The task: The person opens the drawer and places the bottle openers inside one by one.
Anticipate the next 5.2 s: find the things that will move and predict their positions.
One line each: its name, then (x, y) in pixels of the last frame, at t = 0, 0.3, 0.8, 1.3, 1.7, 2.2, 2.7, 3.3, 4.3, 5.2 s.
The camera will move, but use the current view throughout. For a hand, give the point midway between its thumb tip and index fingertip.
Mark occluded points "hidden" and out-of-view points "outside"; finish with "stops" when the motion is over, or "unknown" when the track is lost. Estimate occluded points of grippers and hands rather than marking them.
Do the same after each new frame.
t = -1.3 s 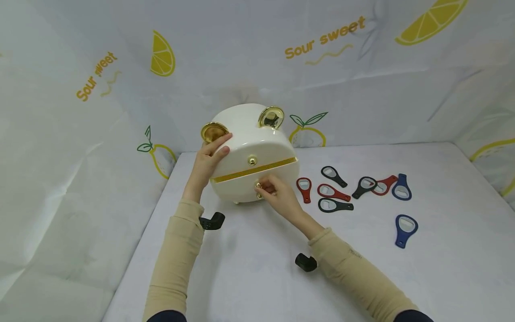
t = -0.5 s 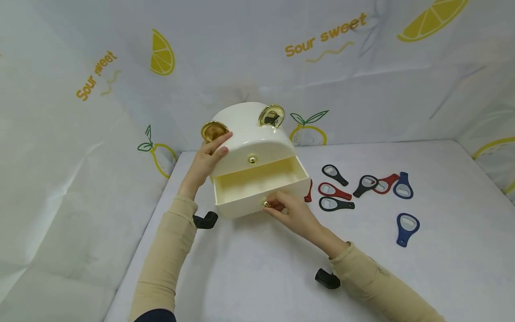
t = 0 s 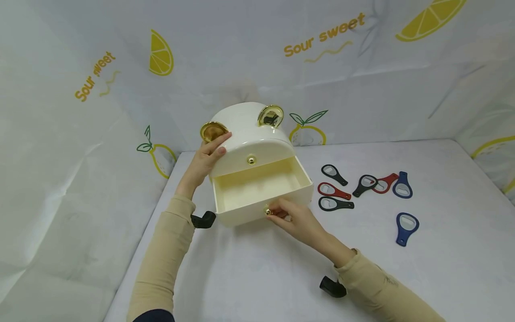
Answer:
black bottle opener: (335, 204) (335, 204) (335, 204) (335, 204) (335, 204) (335, 205) (336, 206) (336, 202) (303, 170) (255, 197)
right hand: (273, 218) (275, 223) (274, 225) (294, 220) (322, 211) (349, 202) (352, 209) (353, 207) (323, 177) (273, 196)

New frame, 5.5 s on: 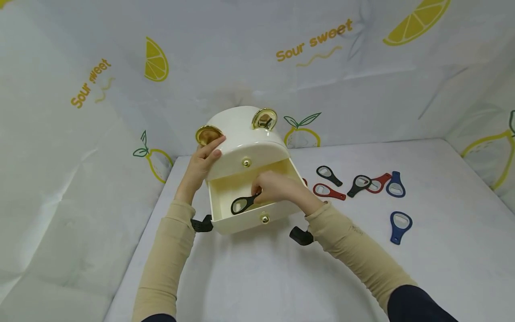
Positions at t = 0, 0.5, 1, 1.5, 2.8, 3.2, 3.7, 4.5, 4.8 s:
red bottle opener: (328, 192) (328, 192) (328, 192) (328, 192) (328, 192) (327, 192) (328, 193) (328, 178) (321, 171)
right hand: (262, 202) (258, 200) (255, 196) (260, 187) (337, 187) (344, 195) (345, 199) (347, 186) (340, 179)

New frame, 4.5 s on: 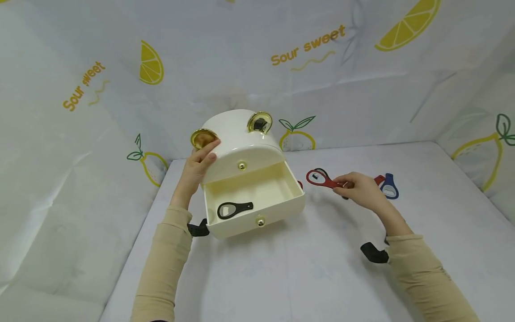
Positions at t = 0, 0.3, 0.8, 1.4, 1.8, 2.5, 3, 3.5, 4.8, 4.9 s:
red bottle opener: (323, 180) (315, 173) (288, 171) (261, 184) (258, 189) (248, 192) stops
right hand: (341, 188) (335, 181) (308, 177) (280, 187) (272, 189) (269, 193) (266, 193) (273, 179) (305, 197) (306, 197)

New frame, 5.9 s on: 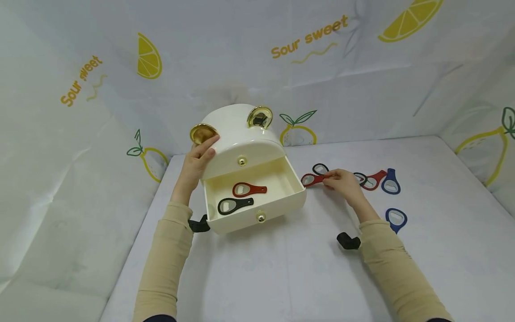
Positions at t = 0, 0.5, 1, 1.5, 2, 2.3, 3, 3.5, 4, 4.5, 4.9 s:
red bottle opener: (314, 179) (320, 167) (320, 155) (297, 163) (284, 174) (282, 176) (273, 172) (270, 177) stops
right hand: (331, 178) (340, 161) (344, 146) (318, 158) (293, 174) (290, 174) (286, 177) (285, 177) (295, 160) (332, 161) (342, 174)

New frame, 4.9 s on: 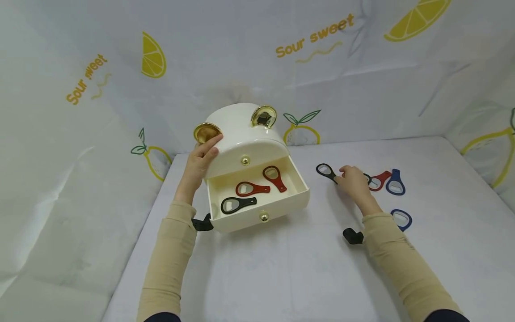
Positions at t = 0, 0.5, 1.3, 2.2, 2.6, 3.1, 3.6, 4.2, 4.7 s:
black bottle opener: (327, 173) (328, 172) (335, 172) (316, 158) (298, 170) (283, 185) (277, 188) (274, 193) (274, 193)
right hand: (346, 174) (345, 181) (352, 173) (341, 153) (315, 163) (294, 178) (290, 182) (291, 185) (294, 179)

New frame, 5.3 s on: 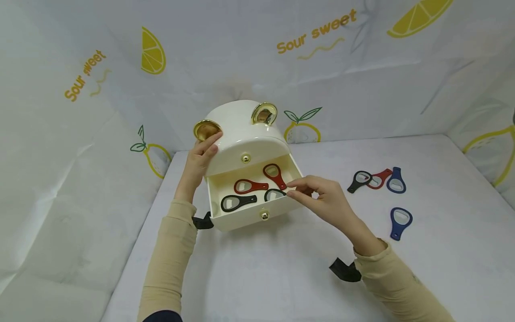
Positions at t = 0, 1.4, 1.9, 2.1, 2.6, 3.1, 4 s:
cream middle drawer with gold knob: (258, 192) (255, 187) (250, 179) stops
left hand: (225, 138) (225, 138) (225, 138) (226, 139) (227, 139) (227, 142) (231, 152)
right hand: (295, 193) (266, 208) (256, 190) (255, 183) (254, 178) (255, 178) (263, 191)

